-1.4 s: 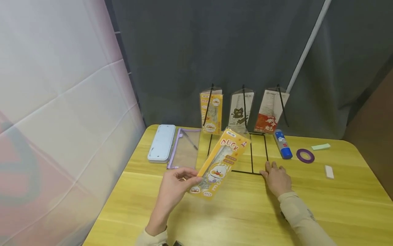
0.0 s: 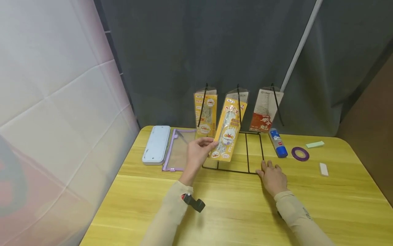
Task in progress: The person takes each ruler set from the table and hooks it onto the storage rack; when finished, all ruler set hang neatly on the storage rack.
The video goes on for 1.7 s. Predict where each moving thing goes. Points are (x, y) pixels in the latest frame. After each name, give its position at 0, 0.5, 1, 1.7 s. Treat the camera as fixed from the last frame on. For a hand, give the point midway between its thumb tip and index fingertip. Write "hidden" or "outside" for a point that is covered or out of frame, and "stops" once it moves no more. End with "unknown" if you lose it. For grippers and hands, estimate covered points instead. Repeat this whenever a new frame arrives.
yellow duck ruler set pack: (229, 129) (233, 119) (233, 116) (235, 113)
left hand: (208, 141) (214, 133) (215, 132) (214, 137)

